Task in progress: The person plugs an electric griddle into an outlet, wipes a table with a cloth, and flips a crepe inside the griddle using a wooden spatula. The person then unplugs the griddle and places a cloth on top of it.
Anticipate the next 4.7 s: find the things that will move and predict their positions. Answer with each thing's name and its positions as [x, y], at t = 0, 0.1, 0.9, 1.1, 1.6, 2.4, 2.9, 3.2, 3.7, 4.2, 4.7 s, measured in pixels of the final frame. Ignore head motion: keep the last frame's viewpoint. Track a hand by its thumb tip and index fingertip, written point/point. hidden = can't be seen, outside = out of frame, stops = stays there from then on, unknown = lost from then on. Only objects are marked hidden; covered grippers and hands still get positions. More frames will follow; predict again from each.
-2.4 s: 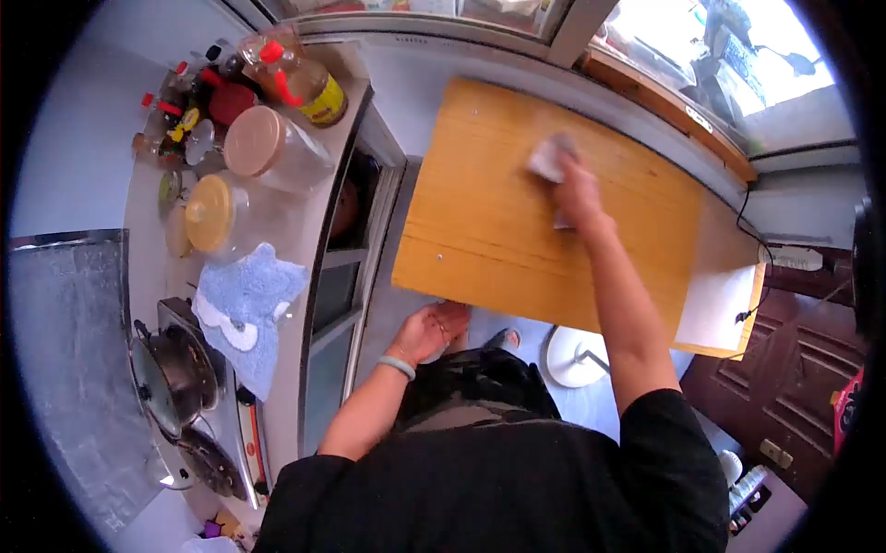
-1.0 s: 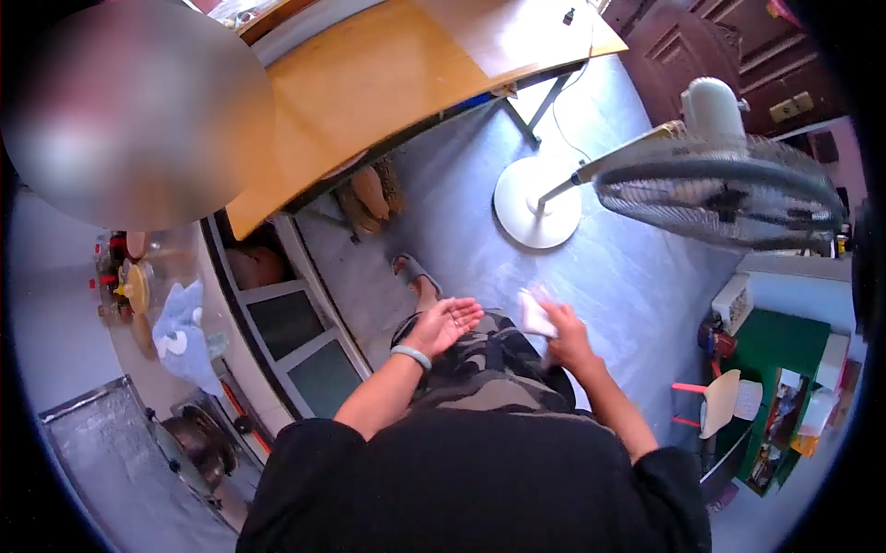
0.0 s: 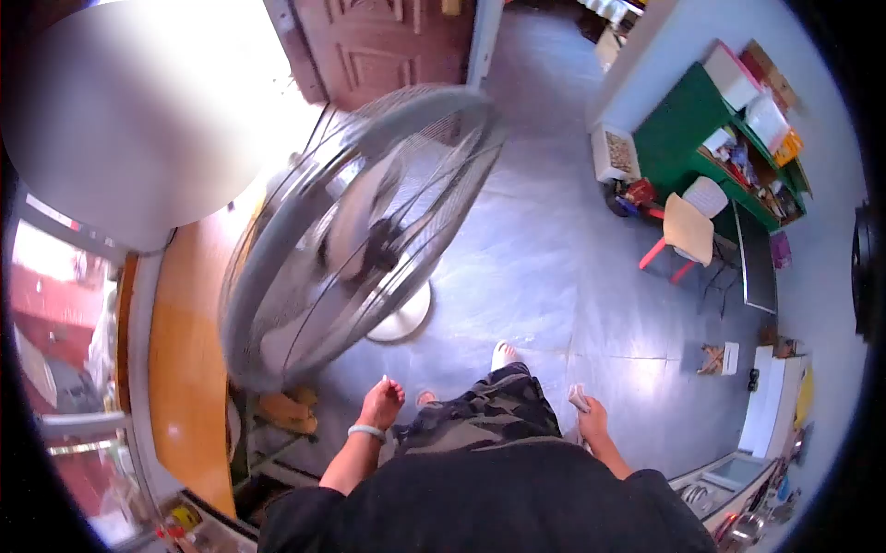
white wiping cloth: [579, 400] [592, 383] [551, 125] [553, 111] [468, 50] [347, 38] [310, 32] [298, 27] [294, 27] [294, 28] [233, 13]
left hand: [385, 376]/[391, 385] [390, 364]/[390, 369] [457, 279]/[469, 279] [458, 230]/[470, 224] [425, 175]/[436, 169] [275, 116]/[283, 108] [222, 44]/[228, 37] [214, 51]/[222, 47] [209, 25]/[218, 29] [213, 1]/[214, 7] [225, 44]/[227, 56]
right hand: [583, 409]/[583, 398] [594, 396]/[594, 384] [564, 127]/[553, 122] [562, 113]/[552, 108] [472, 50]/[467, 50] [346, 37]/[343, 39] [308, 31]/[308, 33] [296, 27]/[296, 28] [294, 26]/[295, 27] [293, 26]/[297, 27] [239, 12]/[234, 9]

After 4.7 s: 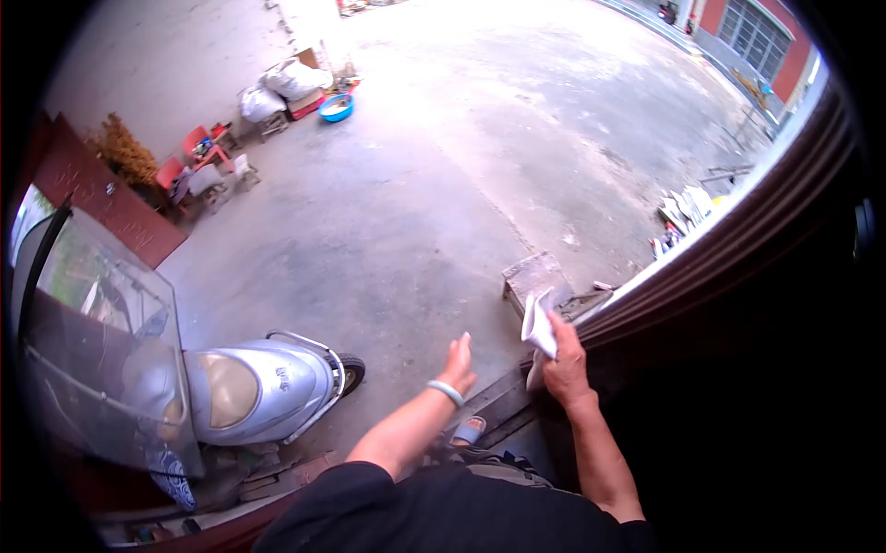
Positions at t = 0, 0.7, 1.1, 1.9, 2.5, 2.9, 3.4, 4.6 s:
white wiping cloth: [539, 329] [529, 376] [542, 489] outside outside outside outside outside
left hand: [469, 329]/[458, 334] [480, 380]/[480, 373] [544, 436]/[541, 446] outside outside outside outside outside
right hand: [552, 350]/[552, 319] [540, 397]/[542, 375] [540, 499]/[542, 489] outside outside outside outside outside

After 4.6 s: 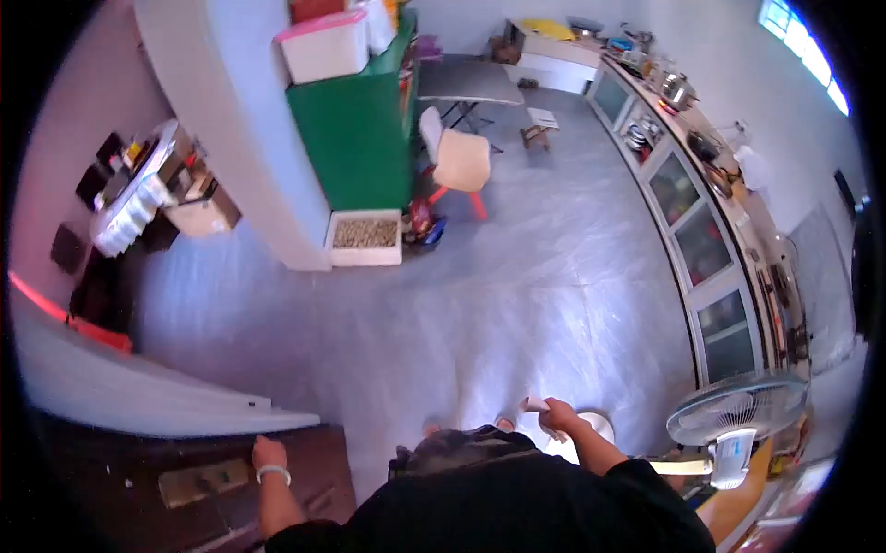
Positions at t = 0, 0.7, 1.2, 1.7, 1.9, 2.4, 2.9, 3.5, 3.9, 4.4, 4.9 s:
white wiping cloth: [536, 406] [529, 403] [536, 411] [547, 411] [562, 416] [582, 362] [633, 319] [670, 275] [680, 215] [671, 162] [657, 137]
left hand: [271, 442]/[263, 435] [295, 464]/[286, 456] [302, 465]/[295, 465] [337, 440]/[330, 442] [357, 383]/[353, 388] [427, 321]/[422, 325] [492, 246]/[486, 249] [581, 171]/[575, 173] [585, 170]/[579, 174] [581, 127]/[578, 129] [595, 123]/[591, 123]
right hand: [542, 413]/[543, 409] [532, 404]/[533, 396] [546, 410]/[536, 405] [552, 428]/[555, 421] [565, 432]/[565, 426] [589, 362]/[589, 359] [641, 306]/[642, 314] [675, 272]/[673, 278] [685, 214]/[685, 218] [676, 163]/[675, 165] [660, 136]/[658, 138]

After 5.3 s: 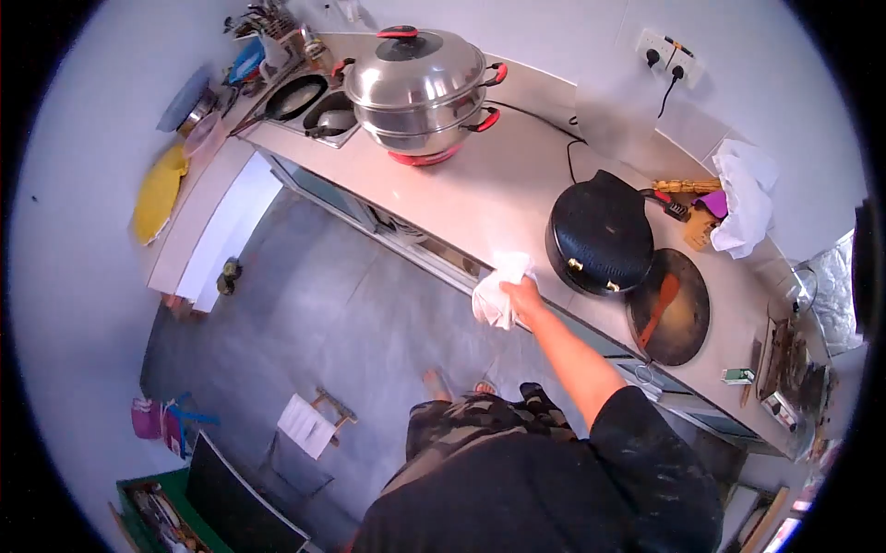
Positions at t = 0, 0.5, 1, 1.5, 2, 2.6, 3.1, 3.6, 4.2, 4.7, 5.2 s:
white wiping cloth: [498, 292] [523, 193] [513, 180] [425, 245] [462, 218] [390, 290] [476, 222] [474, 211] [485, 213] stops
left hand: [386, 471]/[385, 469] [333, 372]/[333, 372] [351, 386]/[350, 387] [355, 338]/[358, 340] [353, 377]/[353, 379] [350, 357]/[351, 359] [352, 341]/[351, 341] [360, 353]/[359, 353] [361, 306]/[361, 304] [364, 297]/[367, 297] [425, 312]/[424, 312]
right hand: [501, 286]/[500, 280] [524, 176]/[529, 171] [522, 162]/[524, 158] [431, 221]/[430, 217] [465, 204]/[465, 196] [395, 263]/[393, 261] [481, 208]/[482, 209] [492, 198]/[489, 188] [525, 354]/[526, 355] [494, 409]/[497, 408] [566, 402]/[567, 402]

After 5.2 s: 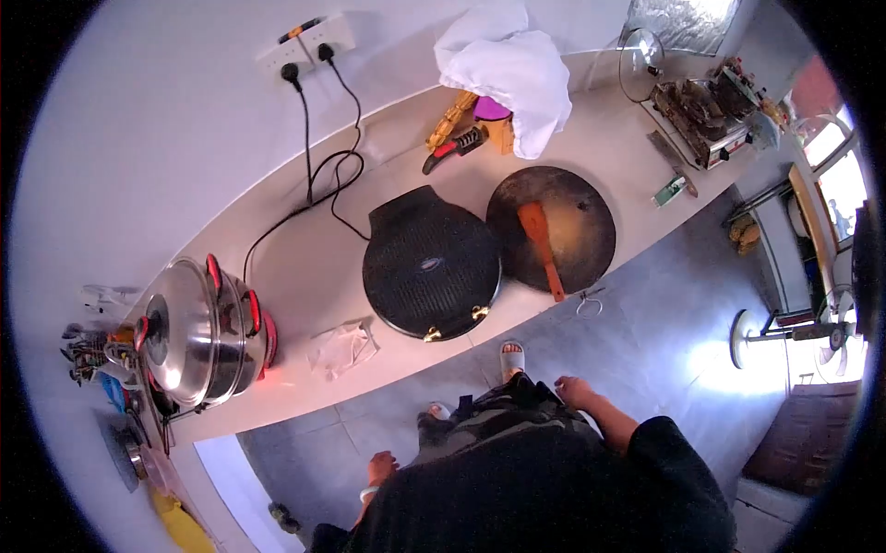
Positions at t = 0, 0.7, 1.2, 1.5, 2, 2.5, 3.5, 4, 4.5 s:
wooden spatula: [541, 249] [541, 249] [541, 249] [541, 249] [541, 245] [539, 239] [543, 258] [547, 275] [551, 299]
left hand: [393, 452]/[393, 450] [433, 439]/[431, 441] [466, 431]/[462, 434] [447, 418]/[447, 421] [447, 336]/[439, 325] [452, 333]/[446, 330] stops
right hand: [554, 390]/[556, 385] [580, 292]/[578, 292] [572, 283]/[571, 284] [571, 282]/[570, 283] [556, 281]/[566, 278] [548, 284]/[564, 276] [567, 297]/[569, 297] [570, 319]/[570, 324] [564, 347]/[555, 355]

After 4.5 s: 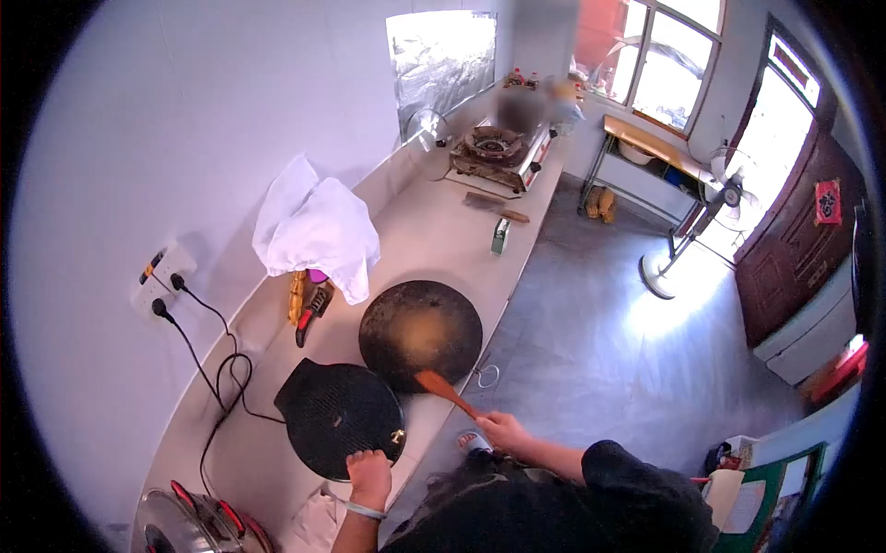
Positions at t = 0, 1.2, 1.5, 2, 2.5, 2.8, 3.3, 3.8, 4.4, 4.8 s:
wooden spatula: [446, 391] [597, 417] [605, 436] [581, 414] [584, 419] stops
right hand: [478, 419]/[478, 429] [603, 440]/[603, 448] [609, 455]/[611, 461] [592, 437]/[596, 441] stops

